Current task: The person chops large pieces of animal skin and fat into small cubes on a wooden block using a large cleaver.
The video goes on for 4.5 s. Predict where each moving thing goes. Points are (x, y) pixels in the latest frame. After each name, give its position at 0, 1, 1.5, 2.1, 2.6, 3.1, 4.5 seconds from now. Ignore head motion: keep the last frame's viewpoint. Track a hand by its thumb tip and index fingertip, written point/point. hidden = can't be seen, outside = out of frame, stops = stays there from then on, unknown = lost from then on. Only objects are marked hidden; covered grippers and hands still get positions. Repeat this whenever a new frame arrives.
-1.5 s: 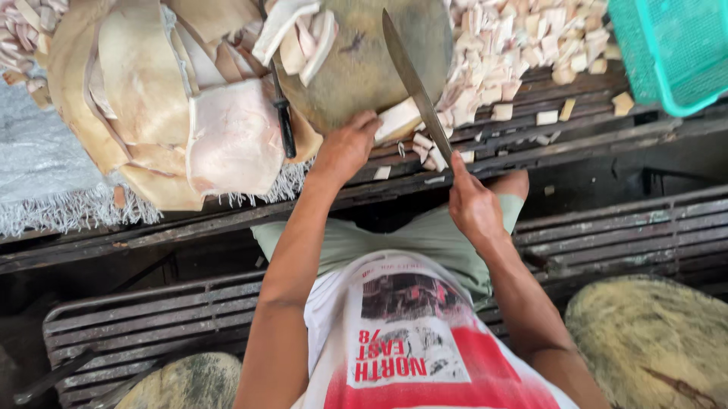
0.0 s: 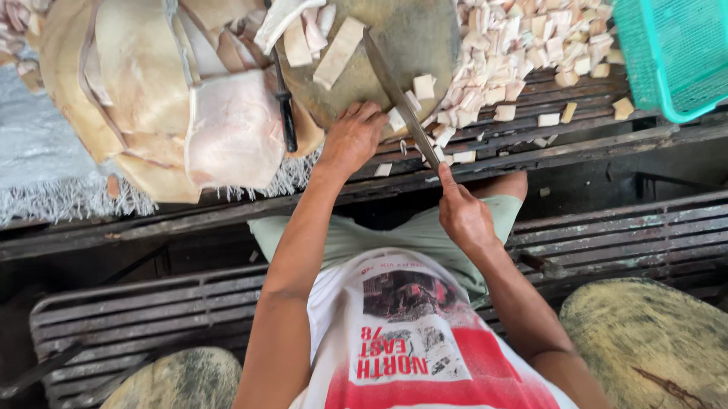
large cleaver: (403, 105) (467, 99) (427, 96) (413, 104) (402, 105) (393, 112) (461, 76)
cream skin strip: (339, 53) (413, 110) (409, 111) (393, 124) (385, 129) (379, 130) hidden
curved white skin strip: (281, 17) (281, 17) (281, 17) (281, 17) (281, 17) (281, 17) (403, 84)
left hand: (379, 133)/(383, 126) (389, 131)/(394, 100) (385, 141)/(390, 114) (366, 139)/(374, 125) (362, 137)/(373, 125) (364, 131)/(369, 127) (389, 114)/(381, 76)
right hand: (446, 198)/(444, 164) (481, 185)/(493, 155) (455, 185)/(459, 148) (452, 193)/(454, 157) (447, 195)/(447, 163) (439, 197)/(441, 163) (471, 173)/(485, 140)

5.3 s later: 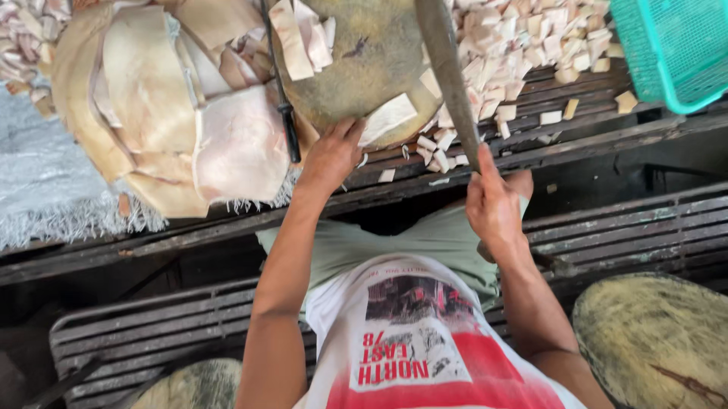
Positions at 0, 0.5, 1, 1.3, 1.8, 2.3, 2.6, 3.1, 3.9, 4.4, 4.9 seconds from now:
large cleaver: (450, 77) (436, 84) (435, 83) (398, 110) (389, 115) (393, 136) (447, 94) (463, 94) (478, 77) (421, 112) (454, 101)
pink fat strip: (317, 47) (317, 47) (317, 47) (317, 47) (317, 47) (317, 47) (312, 36) (404, 113) (392, 128) (396, 127) hidden
small ragged fat scrap: (329, 32) (329, 32) (329, 32) (329, 32) (329, 32) (329, 32) (329, 32) (329, 32) (329, 32) (329, 32) (399, 72)
left hand: (360, 155)/(363, 126) (355, 151)/(365, 138) (359, 148)/(369, 135) (360, 143)/(372, 131) (359, 142)/(367, 134) (337, 73)/(302, 58) (329, 60)/(312, 41) (390, 136)/(398, 107) (374, 141)/(378, 135) (348, 79)/(328, 54) (382, 85)/(381, 74)
right hand: (476, 180)/(486, 150) (470, 185)/(477, 153) (470, 185)/(476, 151) (445, 190)/(439, 160) (444, 200)/(433, 170) (452, 221)/(450, 185) (474, 184)/(482, 154) (477, 182)/(492, 150) (486, 196)/(506, 172) (463, 215)/(470, 181) (477, 194)/(486, 165)

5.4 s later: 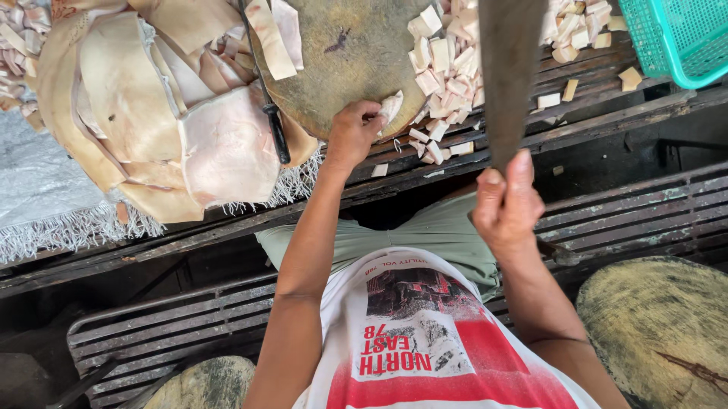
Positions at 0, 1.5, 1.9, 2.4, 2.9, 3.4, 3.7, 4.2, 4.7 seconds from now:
large cleaver: (510, 62) (459, 53) (443, 65) (454, 78) (489, 59) (458, 66) (397, 99) (391, 101) (381, 111)
wide pale pink skin strip: (288, 32) (288, 32) (301, 15) (378, 125) (385, 124) (386, 120) (382, 122) (379, 121) (374, 129)
left hand: (383, 118)/(377, 108) (322, 78)/(295, 50) (323, 52)/(283, 14) (395, 114)/(387, 105) (373, 157)/(371, 120) (375, 145)/(372, 128) (374, 145)/(372, 136) (378, 141)/(374, 134) (378, 141)/(372, 136)
right hand: (498, 174)/(527, 155) (483, 153)/(491, 122) (466, 160)/(475, 127) (474, 180)/(483, 146) (495, 178)/(513, 151) (486, 175)/(495, 148) (445, 188)/(442, 154) (445, 189)/(438, 154) (438, 200)/(432, 165)

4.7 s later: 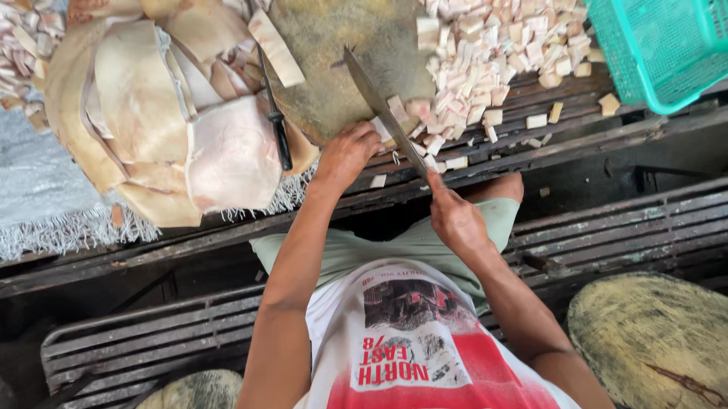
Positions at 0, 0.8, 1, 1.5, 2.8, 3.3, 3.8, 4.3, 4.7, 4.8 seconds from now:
large cleaver: (386, 116) (465, 79) (468, 88) (509, 58) (378, 107) (371, 112) (370, 116) (379, 124) (394, 73) (363, 79)
long tan skin strip: (276, 49) (281, 38) (324, 59) (372, 120) (374, 126) (368, 130) (366, 130) hidden hidden hidden
left hand: (381, 144)/(375, 139) (303, 63)/(274, 34) (333, 77)/(327, 47) (337, 149)/(351, 146) (343, 142)/(356, 130) (344, 141)/(358, 129) (346, 141)/(354, 137) (351, 142)/(350, 136) (310, 130)/(299, 112) (290, 131)/(273, 114)
right hand: (437, 204)/(433, 169) (485, 171)/(492, 142) (484, 179)/(493, 148) (505, 174)/(530, 143) (436, 188)/(436, 156) (434, 189)/(430, 160) (434, 201)/(427, 169) (447, 196)/(441, 165) (426, 174)/(432, 133) (406, 178)/(405, 133)

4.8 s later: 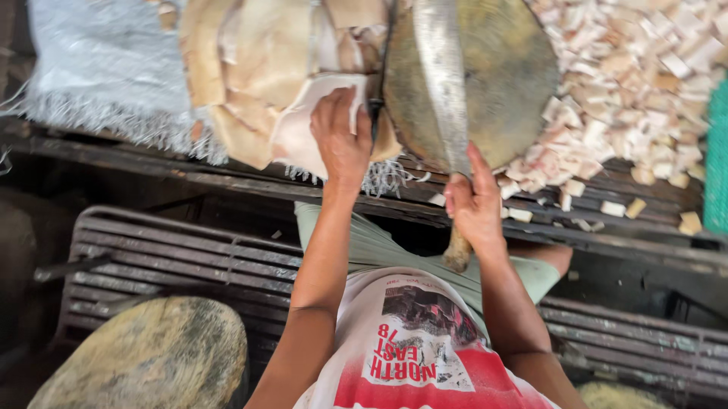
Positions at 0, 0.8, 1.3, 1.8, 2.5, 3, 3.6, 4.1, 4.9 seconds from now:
large cleaver: (445, 80) (399, 54) (465, 56) (472, 93) (539, 85) (485, 111) (440, 121) (570, 106) (428, 114)
pale pink skin slab: (315, 123) (290, 119) (386, 115) (413, 103) (459, 69) (452, 80) (425, 92) (424, 92) (425, 109)
left hand: (361, 112)/(352, 90) (273, 107)/(264, 112) (361, 69)/(350, 72) (388, 103)/(377, 97) (444, 44)/(430, 40) (441, 90)/(412, 90) (406, 121)/(357, 86) (403, 121)/(355, 88) (400, 149)/(358, 113)
right hand: (458, 185)/(470, 142) (411, 140)/(427, 103) (457, 157)/(478, 117) (480, 194)/(496, 165) (521, 195)/(544, 167) (499, 202)/(513, 174) (478, 214)/(481, 183) (519, 207)/(536, 201) (469, 202)/(475, 170)

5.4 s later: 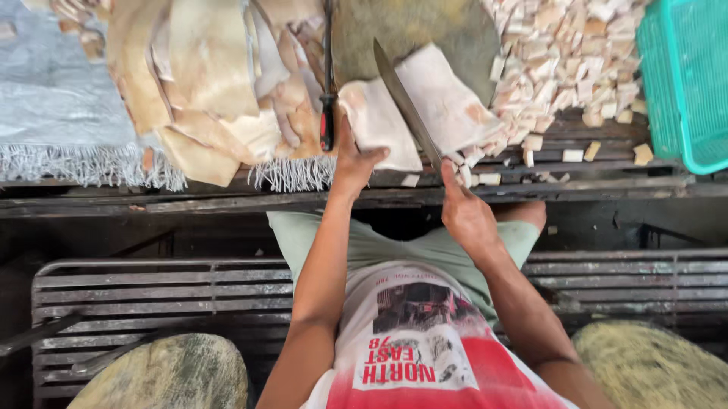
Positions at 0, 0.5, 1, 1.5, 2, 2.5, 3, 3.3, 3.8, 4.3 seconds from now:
large cleaver: (407, 108) (484, 58) (497, 90) (526, 111) (508, 93) (458, 82) (461, 92) (486, 76) (505, 72) (470, 80)
pale pink skin slab: (419, 108) (420, 94) (454, 86) (469, 89) (421, 102) (419, 109) (420, 111) (434, 108) (436, 102) (426, 108)
pale pink half slab of skin: (373, 125) (369, 112) (384, 52) (372, 29) stops
left hand: (388, 146)/(344, 101) (374, 139)/(352, 98) (382, 57)/outside (454, 80)/(428, 33) (385, 109)/(376, 100) (401, 123)/(389, 107) (398, 126)/(385, 103) (418, 120)/(403, 98) (407, 118)/(393, 106) (405, 119)/(395, 104)
right hand: (451, 197)/(447, 162) (481, 168)/(504, 144) (493, 194)/(509, 161) (511, 197)/(532, 170) (497, 192)/(518, 159) (480, 178)/(494, 142) (484, 180)/(493, 144) (492, 176)/(505, 142) (511, 175)/(532, 141) (489, 181)/(498, 146)

